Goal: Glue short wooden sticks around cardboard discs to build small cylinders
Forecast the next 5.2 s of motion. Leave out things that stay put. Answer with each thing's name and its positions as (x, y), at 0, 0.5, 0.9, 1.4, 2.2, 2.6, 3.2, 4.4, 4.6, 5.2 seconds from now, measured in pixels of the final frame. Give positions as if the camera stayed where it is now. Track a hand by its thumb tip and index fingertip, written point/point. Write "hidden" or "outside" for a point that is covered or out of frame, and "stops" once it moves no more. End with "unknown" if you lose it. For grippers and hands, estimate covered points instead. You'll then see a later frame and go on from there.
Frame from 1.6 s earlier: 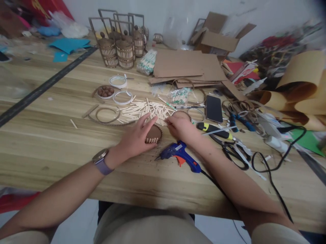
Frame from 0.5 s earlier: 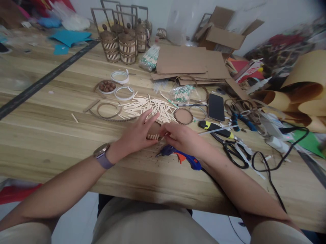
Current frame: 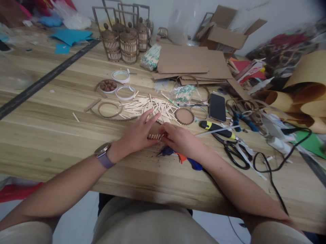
blue hot glue gun: (177, 154) (177, 154) (177, 154) (177, 154) (179, 148) (191, 140) (198, 141) (187, 146) stops
right hand: (163, 136)/(160, 136) (164, 136)/(157, 135) (166, 135)/(159, 137) (166, 136)/(158, 136) (186, 161)/(190, 156) (195, 161)/(199, 153) (190, 151)/(191, 150) (180, 152)/(180, 151) (179, 151)/(179, 150) (179, 152)/(178, 148)

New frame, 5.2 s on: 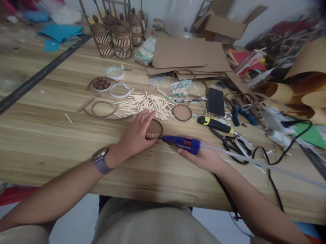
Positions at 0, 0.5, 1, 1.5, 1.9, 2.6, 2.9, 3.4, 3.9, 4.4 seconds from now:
blue hot glue gun: (184, 144) (184, 144) (184, 144) (191, 133) (176, 147) stops
short wooden stick: hidden hidden hidden hidden hidden hidden hidden (164, 127) (161, 135) (159, 135)
right hand: (176, 150)/(176, 146) (177, 150)/(176, 146) (177, 149)/(176, 148) (182, 140)/(181, 146) (178, 147)/(188, 156) (164, 112)/(163, 114) (164, 112)/(164, 114) (164, 129)/(160, 124) (163, 137)/(160, 136) (160, 134)/(160, 135)

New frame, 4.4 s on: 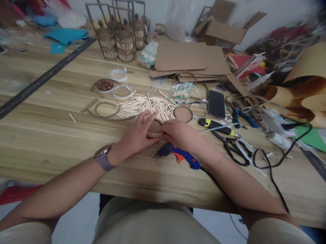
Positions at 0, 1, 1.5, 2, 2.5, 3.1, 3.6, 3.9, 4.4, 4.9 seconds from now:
blue hot glue gun: (177, 151) (177, 151) (177, 151) (177, 147) (183, 145) (191, 133) (186, 140) (184, 141) stops
right hand: (162, 135)/(162, 135) (160, 134)/(161, 135) (163, 134)/(161, 125) (184, 160)/(187, 155) (191, 160)/(188, 157) (183, 145)/(186, 143) (179, 147)/(176, 148) (177, 148)/(173, 147) stops

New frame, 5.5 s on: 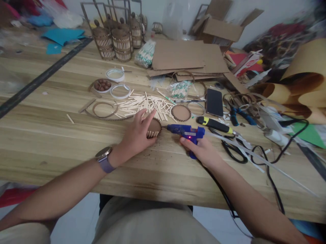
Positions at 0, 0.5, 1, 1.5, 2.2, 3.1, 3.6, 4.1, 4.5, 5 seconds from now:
blue hot glue gun: (187, 132) (178, 147) stops
short wooden stick: hidden hidden hidden hidden (167, 120) (159, 134) (159, 134) (159, 135) hidden hidden
left hand: (152, 136)/(156, 111) (153, 136)/(156, 110) (153, 136)/(155, 109) (153, 136)/(155, 109) (154, 136)/(156, 110) (155, 136)/(156, 110) (155, 136)/(156, 110) (155, 137)/(156, 111) (155, 138)/(152, 107) (154, 135)/(151, 103)
right hand: (179, 138)/(178, 141) (183, 141)/(195, 151) (168, 121)/(164, 122) (169, 119)/(167, 116) (171, 122)/(165, 121) (161, 134)/(162, 135) (162, 134)/(161, 135) (162, 135)/(159, 131) (181, 144)/(194, 149) (187, 158)/(192, 156)

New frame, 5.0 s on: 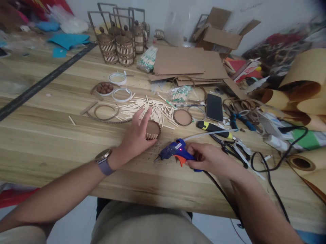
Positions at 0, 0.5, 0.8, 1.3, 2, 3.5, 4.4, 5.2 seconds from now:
blue hot glue gun: (177, 149) (194, 140) (191, 142) (185, 145) (183, 145) (183, 145) (179, 153) (179, 153)
right hand: (187, 162)/(192, 160) (190, 152)/(195, 152) (182, 152)/(181, 151) (176, 151)/(172, 147) (174, 151)/(172, 148) (173, 151)/(172, 147) (185, 142)/(197, 149) (170, 131)/(169, 133)

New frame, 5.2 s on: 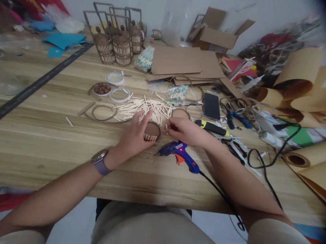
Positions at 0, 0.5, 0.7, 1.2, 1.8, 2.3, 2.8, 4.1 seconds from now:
blue hot glue gun: (177, 150) (177, 150) (177, 150) (177, 150) (177, 150) (177, 150) (176, 148) (184, 142)
short wooden stick: (167, 129) (159, 139) (158, 138) (157, 139) (157, 138) hidden hidden hidden
right hand: (168, 130)/(167, 133) (162, 139)/(161, 141) (160, 139)/(160, 141) (157, 138)/(156, 140) (156, 138)/(159, 140) (166, 135)/(165, 132) (178, 161)/(186, 157) (177, 151)/(177, 152)

